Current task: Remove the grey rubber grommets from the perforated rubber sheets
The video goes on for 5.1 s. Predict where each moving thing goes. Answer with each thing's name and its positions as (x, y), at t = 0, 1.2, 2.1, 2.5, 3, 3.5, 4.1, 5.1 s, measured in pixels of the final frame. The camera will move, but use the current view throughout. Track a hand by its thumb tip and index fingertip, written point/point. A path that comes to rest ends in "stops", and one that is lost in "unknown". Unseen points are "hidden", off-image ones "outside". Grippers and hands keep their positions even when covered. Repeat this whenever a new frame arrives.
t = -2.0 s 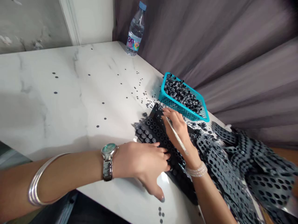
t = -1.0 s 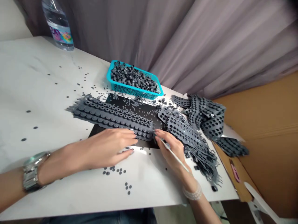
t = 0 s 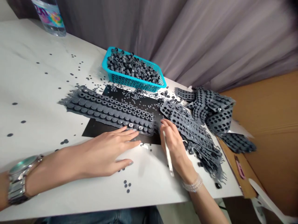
slim silver-white tweezers: (168, 154) (177, 148) (165, 152) (174, 169) (167, 173) (165, 160) (167, 171) (167, 159)
right hand: (162, 133)/(157, 128) (165, 129)/(162, 126) (161, 131)/(158, 129) (157, 140)/(155, 139) (153, 142)/(151, 142) (161, 136)/(158, 134) (154, 141)/(150, 141) (151, 134)/(148, 133)

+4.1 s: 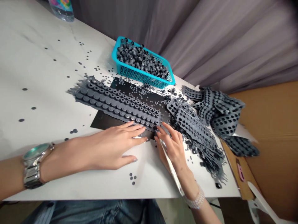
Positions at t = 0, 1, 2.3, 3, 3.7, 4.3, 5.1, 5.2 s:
slim silver-white tweezers: (172, 168) (172, 157) (174, 165) (174, 156) (164, 155) (173, 159) (172, 151) (172, 153)
right hand: (160, 138)/(156, 137) (157, 130)/(154, 129) (156, 136)/(153, 136) (167, 131)/(164, 127) (150, 130)/(147, 128) (155, 132)/(152, 129) (163, 127)/(161, 123) (158, 128)/(156, 124)

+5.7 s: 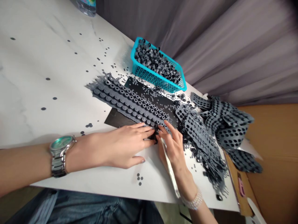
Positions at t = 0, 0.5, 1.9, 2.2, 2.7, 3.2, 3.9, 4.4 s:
slim silver-white tweezers: (170, 169) (189, 155) (179, 160) (173, 167) (164, 160) (176, 169) (183, 154) (170, 157)
right hand: (161, 137)/(157, 135) (176, 131)/(175, 127) (163, 132)/(160, 130) (157, 136)/(154, 135) (161, 133)/(156, 129) (160, 137)/(157, 136) (175, 130)/(173, 126) (156, 128)/(153, 128)

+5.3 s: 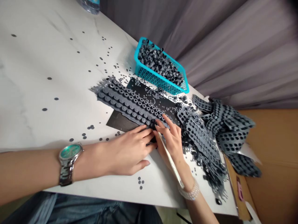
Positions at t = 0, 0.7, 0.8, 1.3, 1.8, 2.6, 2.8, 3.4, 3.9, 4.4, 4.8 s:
slim silver-white tweezers: (171, 161) (177, 151) (178, 156) (170, 169) (173, 172) (183, 153) (179, 156) (165, 156) (175, 152) (170, 157) (167, 158)
right hand: (157, 131)/(154, 130) (168, 126)/(166, 121) (164, 130)/(162, 126) (156, 138)/(151, 137) (157, 138)/(154, 138) (169, 128)/(168, 125) (163, 129)/(160, 128) (153, 129)/(149, 128) (159, 126)/(156, 125) (154, 130)/(152, 129) (154, 130)/(149, 130)

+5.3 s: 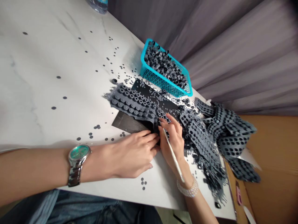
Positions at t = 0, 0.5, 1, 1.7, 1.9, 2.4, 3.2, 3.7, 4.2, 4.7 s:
slim silver-white tweezers: (174, 156) (174, 169) (173, 165) (179, 165) (171, 165) (165, 163) (166, 164) (174, 151) (171, 175) (170, 163)
left hand: (157, 166)/(157, 149) (145, 130)/(148, 127) (145, 145)/(154, 131) (146, 146)/(153, 131) (146, 145)/(153, 131) (144, 146)/(154, 131) (144, 146)/(154, 131) (144, 147)/(155, 132) (146, 145)/(152, 132) (147, 146)/(155, 132)
right hand: (163, 129)/(160, 128) (160, 140)/(159, 136) (161, 135)/(159, 134) (166, 133)/(164, 132) (160, 134)/(158, 133) (160, 134)/(156, 133) (159, 135)/(156, 132) (176, 130)/(170, 126) (160, 140)/(156, 139) (170, 136)/(166, 132)

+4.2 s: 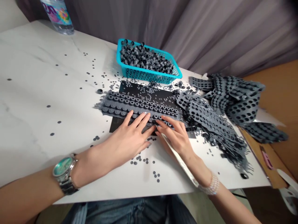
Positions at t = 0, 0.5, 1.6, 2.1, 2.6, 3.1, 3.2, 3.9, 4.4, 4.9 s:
slim silver-white tweezers: (180, 161) (177, 149) (179, 163) (174, 161) (170, 162) (180, 163) (178, 162) (176, 148) (184, 151) (170, 154)
right hand: (160, 131)/(156, 131) (170, 124)/(164, 122) (161, 132)/(157, 133) (161, 130)/(156, 129) (159, 133)/(155, 133) (162, 132)/(159, 132) (160, 133)/(157, 133) (173, 125)/(167, 122) (162, 125)/(159, 124) (154, 126)/(151, 126)

